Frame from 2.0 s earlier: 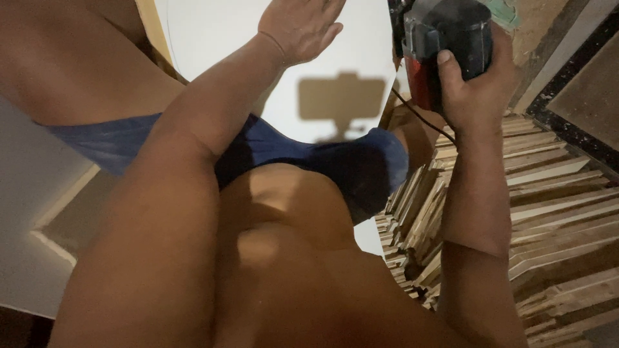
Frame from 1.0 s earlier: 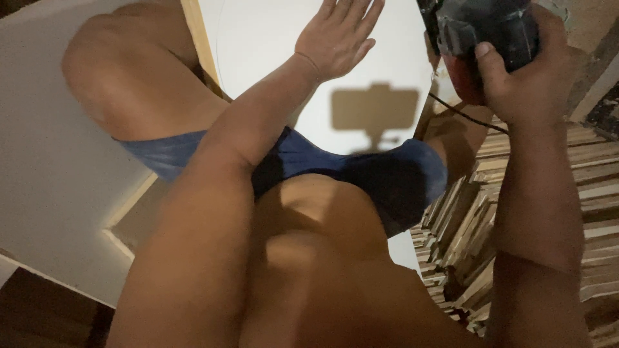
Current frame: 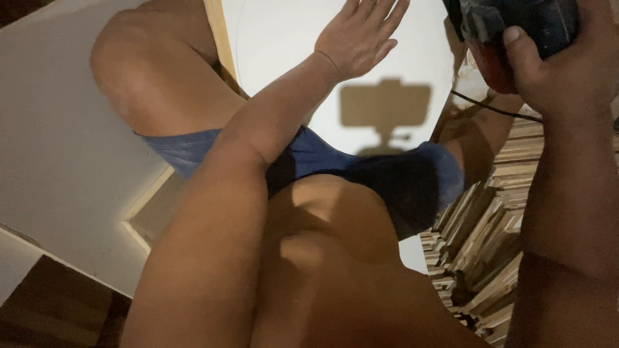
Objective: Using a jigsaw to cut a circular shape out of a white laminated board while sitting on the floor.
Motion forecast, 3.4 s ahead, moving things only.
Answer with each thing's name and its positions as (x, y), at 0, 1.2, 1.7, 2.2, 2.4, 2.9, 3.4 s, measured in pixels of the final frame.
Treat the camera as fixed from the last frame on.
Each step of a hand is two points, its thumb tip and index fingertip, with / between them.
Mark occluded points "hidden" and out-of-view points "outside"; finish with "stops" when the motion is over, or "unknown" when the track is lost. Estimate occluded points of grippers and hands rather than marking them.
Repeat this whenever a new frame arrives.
black and red corded jigsaw: (511, 34) hidden hidden hidden outside outside outside
white laminated board: (337, 72) (346, 74) (350, 73) (367, 75) (364, 78) (372, 73) (362, 75)
left hand: (394, 43)/outside (400, 44)/(412, 3) (403, 44)/(414, 4) (408, 40)/outside (409, 38)/outside (411, 32)/outside (407, 37)/outside

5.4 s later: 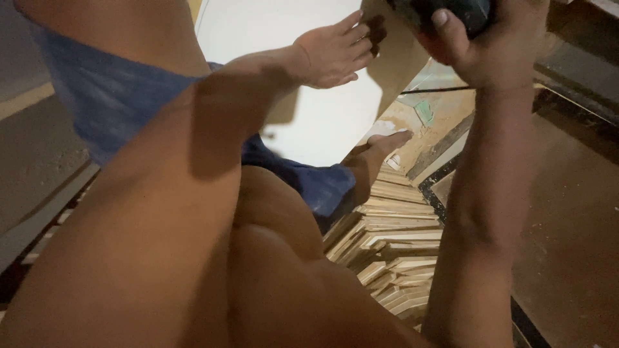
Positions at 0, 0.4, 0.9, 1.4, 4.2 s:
black and red corded jigsaw: hidden (423, 9) outside outside (378, 180)
white laminated board: (295, 53) (294, 25) (315, 19) (335, 53) hidden
left hand: (357, 79)/(375, 49) (355, 92)/(352, 76) (323, 109)/(306, 90) outside unknown

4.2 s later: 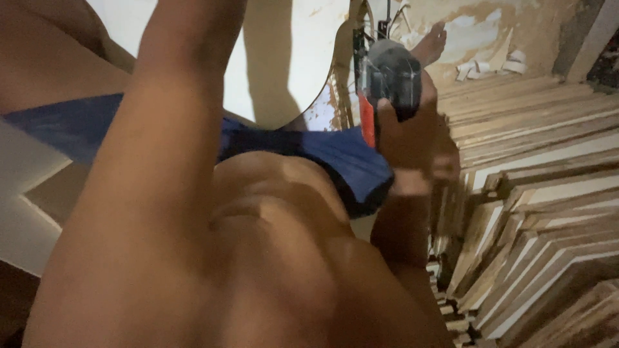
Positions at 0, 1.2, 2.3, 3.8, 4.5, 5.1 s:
black and red corded jigsaw: (389, 85) (368, 82) (357, 71) (349, 49) (344, 39) (348, 34)
right hand: (388, 103)/(426, 71) (375, 89)/(409, 69) (364, 89)/(393, 71) (350, 63)/(384, 38) (341, 51)/(376, 29) (351, 52)/(381, 19)

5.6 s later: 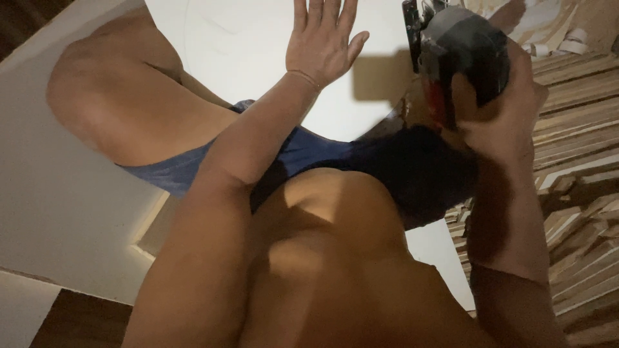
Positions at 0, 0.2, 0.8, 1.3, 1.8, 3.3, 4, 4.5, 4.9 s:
black and red corded jigsaw: (458, 58) (459, 53) (459, 42) (464, 36) (464, 24) outside outside outside outside
white laminated board: (279, 48) (279, 51) (283, 46) (283, 46) (286, 50) (299, 54) (299, 51) (299, 49) (300, 45)
left hand: (367, 33)/outside (368, 33)/outside (369, 34)/outside (368, 33)/outside (370, 33)/outside (381, 28)/outside stops
right hand: (460, 75)/(494, 40) (461, 70)/(496, 41) (465, 58)/(504, 14) (469, 49)/(500, 13) (474, 39)/outside outside outside outside outside

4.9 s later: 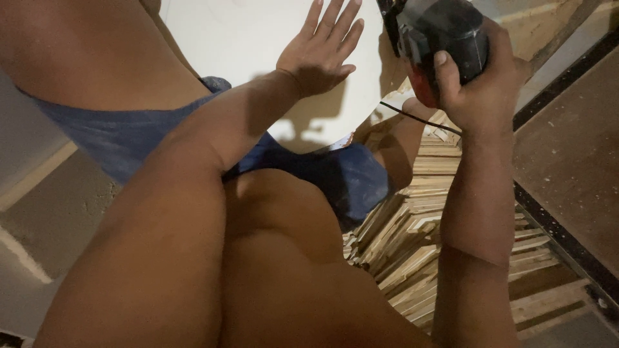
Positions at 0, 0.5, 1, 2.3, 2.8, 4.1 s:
black and red corded jigsaw: (435, 44) (437, 35) (438, 26) (440, 10) (441, 3) hidden
white laminated board: (276, 46) (278, 48) (280, 51) (287, 55) (288, 56) (291, 52)
left hand: (352, 70)/(361, 22) (352, 70)/(364, 22) (354, 70)/(366, 22) (360, 68)/(370, 19) (361, 67)/(368, 20) (365, 73)/(371, 34)
right hand: (442, 54)/(471, 23) (446, 47)/(473, 14) (450, 35)/outside (444, 11)/outside (443, 3)/outside unknown

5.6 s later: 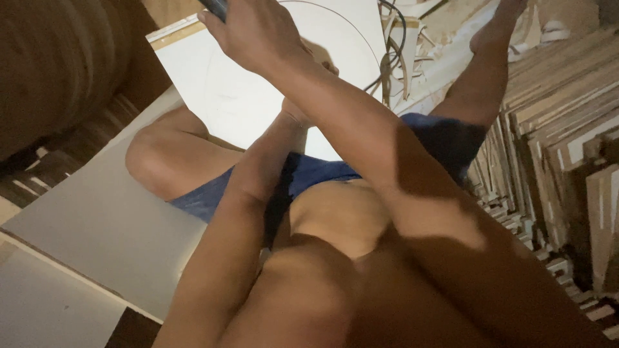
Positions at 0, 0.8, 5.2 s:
black and red corded jigsaw: (222, 12) outside (413, 97)
left hand: (328, 119)/(319, 117) (260, 111)/(257, 107) unknown
right hand: (202, 16)/(226, 5) (199, 7)/outside (427, 101)/(443, 76)

